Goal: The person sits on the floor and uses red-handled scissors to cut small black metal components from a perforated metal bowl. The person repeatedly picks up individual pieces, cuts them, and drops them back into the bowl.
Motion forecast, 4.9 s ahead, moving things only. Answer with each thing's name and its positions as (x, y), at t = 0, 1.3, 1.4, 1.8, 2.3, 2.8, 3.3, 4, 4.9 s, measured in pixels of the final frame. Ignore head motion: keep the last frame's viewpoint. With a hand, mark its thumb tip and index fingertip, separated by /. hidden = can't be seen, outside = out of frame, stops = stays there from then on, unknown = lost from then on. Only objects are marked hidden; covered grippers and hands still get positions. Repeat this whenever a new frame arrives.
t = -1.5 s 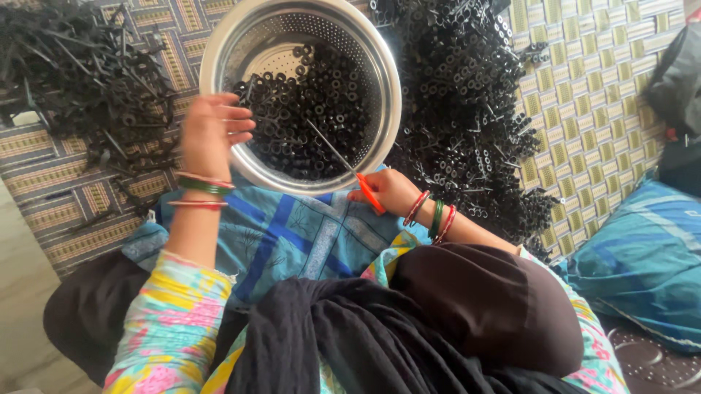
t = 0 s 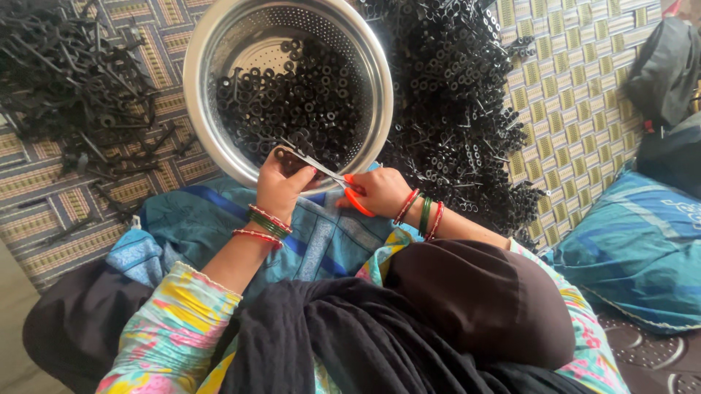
red-handled scissors: (342, 181) (346, 174) (343, 179) (343, 182) (344, 178) (353, 168) (346, 169) (345, 166) (333, 181)
black sprig of rings: (296, 155) (293, 142) (296, 153) (302, 162) (315, 168) hidden hidden hidden hidden
black sprig of rings: hidden hidden hidden hidden hidden hidden hidden (278, 134) (289, 160)
left hand: (315, 161)/(307, 148) (301, 145)/(296, 138) (307, 149)/(299, 145) (313, 156)/(305, 151) (324, 167)/(320, 153) (196, 98)/(218, 103) (306, 164)/(278, 140) (285, 133)/(282, 114) (313, 163)/(300, 142)
right hand: (341, 206)/(346, 183) (344, 200)/(349, 182) (342, 205)/(344, 178) (340, 207)/(352, 196) (343, 200)/(348, 197) (347, 184)/(355, 196) (339, 184)/(348, 199) (341, 187)/(346, 167) (337, 198)/(338, 180)

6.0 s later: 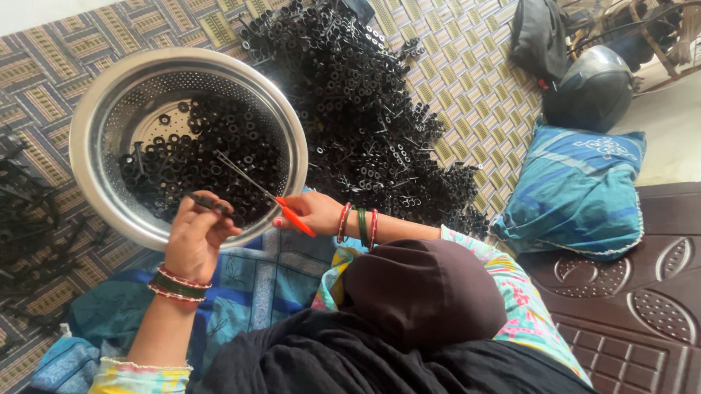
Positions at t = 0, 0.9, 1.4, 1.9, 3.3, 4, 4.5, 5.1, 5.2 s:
red-handled scissors: (274, 199) (273, 218) (278, 213) (280, 204) (277, 210) (279, 213) (282, 204) (277, 217) (277, 217)
black sprig of rings: (210, 204) (238, 214) (251, 215) hidden hidden hidden hidden hidden hidden
black sprig of rings: hidden hidden hidden hidden (225, 201) (233, 215) (218, 213) (227, 209) (228, 208)
left hand: (220, 204)/(215, 191) (251, 209)/(244, 196) (257, 214)/(247, 205) (98, 184)/(93, 161) (244, 201)/(232, 191) (255, 213)/(244, 196) (239, 209)/(240, 199) (244, 205)/(235, 201) (241, 206)/(234, 202)
right hand: (276, 225)/(284, 220) (277, 244)/(279, 226) (285, 240)/(288, 223) (282, 228)/(292, 226) (283, 236)/(283, 206) (285, 235)/(284, 214) (283, 228)/(299, 221) (284, 243)/(290, 224) (284, 244)/(294, 227)

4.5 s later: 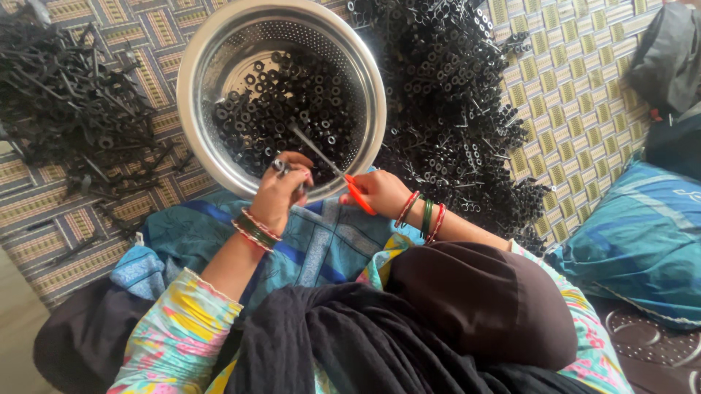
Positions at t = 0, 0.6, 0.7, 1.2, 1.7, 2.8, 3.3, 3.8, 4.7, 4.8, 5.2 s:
black sprig of rings: (287, 171) (297, 169) (298, 168) (311, 169) (315, 175) hidden hidden hidden hidden hidden hidden
black sprig of rings: hidden hidden hidden hidden hidden hidden (229, 110) (285, 152) (302, 173) (306, 175) (286, 168)
left hand: (307, 172)/(310, 163) (313, 169)/(306, 163) (310, 169)/(305, 164) (316, 177)/(312, 162) (320, 180)/(320, 162) (261, 84)/(271, 65) (228, 106)/(228, 101) (297, 156)/(291, 149) (322, 179)/(313, 162) (325, 184)/(319, 169) (302, 173)/(303, 162)
right hand: (342, 201)/(356, 198) (340, 216)/(347, 198) (339, 217)/(351, 202) (338, 209)/(347, 202) (339, 202)/(352, 205) (342, 193)/(354, 203) (343, 193)/(356, 204) (343, 208)/(349, 184) (342, 211)/(345, 186) (341, 210)/(345, 181) (341, 202)/(359, 200)

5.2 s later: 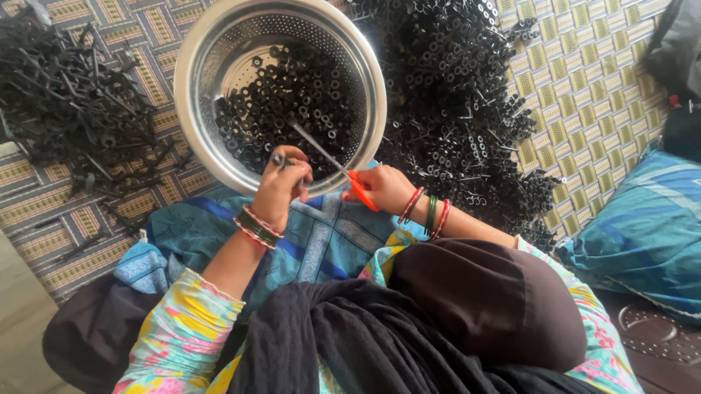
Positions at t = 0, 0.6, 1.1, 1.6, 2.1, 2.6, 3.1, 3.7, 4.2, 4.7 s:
red-handled scissors: (347, 174) (341, 184) (342, 180) (348, 170) (378, 152) (387, 154) (380, 134) (367, 119) (341, 122) (340, 138)
black sprig of rings: (287, 164) (302, 166) (312, 162) (222, 110) hidden hidden hidden hidden hidden hidden
left hand: (303, 168)/(304, 158) (312, 163)/(304, 159) (319, 169)/(313, 155) (259, 146)/(264, 149) (320, 152)/(333, 116) (334, 75)/(307, 57) (323, 113)/(328, 92) (302, 106)/(306, 103) (296, 126)/(294, 124) (310, 119)/(284, 121)
right hand: (344, 197)/(362, 195) (341, 212)/(350, 193) (342, 206)/(350, 194) (344, 192)/(356, 200) (367, 159)/(370, 176) (375, 165)/(378, 181) (368, 146)/(369, 162) (345, 152)/(350, 146) (323, 158)/(332, 146) (329, 171)/(338, 162)

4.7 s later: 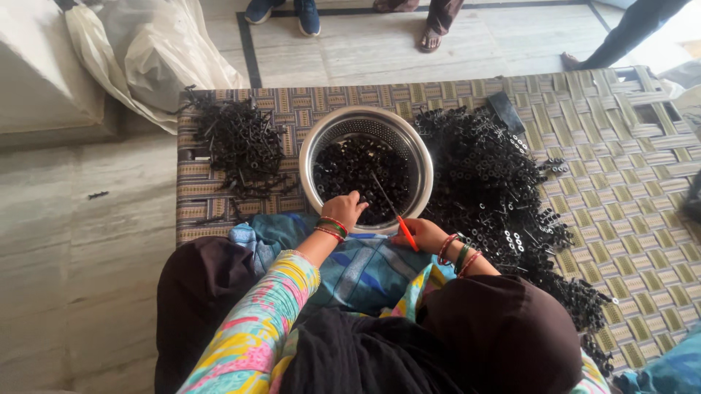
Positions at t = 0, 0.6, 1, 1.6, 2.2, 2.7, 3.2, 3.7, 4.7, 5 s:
red-handled scissors: (398, 217) (431, 156) (425, 168) (393, 230) (392, 226) (390, 224) (395, 225) (392, 234) (399, 226) (411, 218)
black sprig of rings: hidden (375, 230) (375, 233) (357, 195) (355, 195) (366, 207) (355, 195) (369, 204) hidden hidden
left hand: (379, 195)/(360, 194) (380, 226)/(378, 216) (385, 231)/(378, 222) (370, 189)/(366, 180) (378, 198)/(373, 187) (382, 213)/(379, 201) (360, 189)/(361, 185) (377, 199)/(372, 194) (336, 177)/(333, 174) (374, 232)/(360, 179)
right hand: (384, 239)/(393, 237) (408, 171)/(411, 168) (423, 190)/(432, 187) (387, 243)/(403, 248) (385, 242)/(406, 244) (381, 239)/(400, 241) (389, 233)/(399, 253) (385, 247)/(401, 254) (392, 240)/(398, 254) (401, 223)/(407, 244)

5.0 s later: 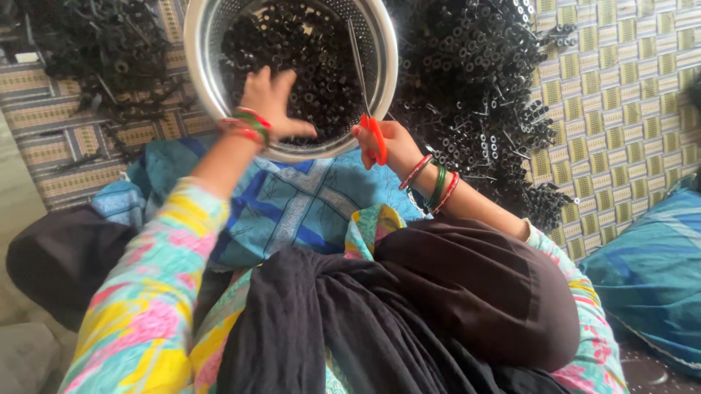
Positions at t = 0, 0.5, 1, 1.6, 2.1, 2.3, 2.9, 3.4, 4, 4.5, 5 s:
red-handled scissors: (368, 117) (389, 115) (394, 117) (396, 116) (416, 138) (498, 208) (475, 204) (547, 201) (501, 156) (496, 145) (533, 133)
bunch of black ring sprigs: hidden hidden hidden hidden hidden hidden hidden (481, 146) (457, 123) (462, 128) (482, 120)
left hand: (323, 135)/(298, 59) (289, 48)/(290, 32) (334, 107)/(345, 70) (347, 103)/(351, 58) (304, 100)/(307, 53) (397, 158)/(417, 131) (418, 207)/(440, 209) (434, 129)/(454, 96) (431, 123)/(434, 23) (446, 173)/(471, 73) (461, 165)/(494, 78)
right hand: (355, 126)/(364, 149) (374, 124)/(379, 145) (378, 127)/(382, 151) (377, 122)/(380, 143) (386, 156)/(405, 117) (477, 190)/(516, 174) (504, 169)/(532, 156) (542, 180)/(573, 167) (490, 129)/(524, 118) (477, 126)/(500, 104) (503, 132)/(526, 100)

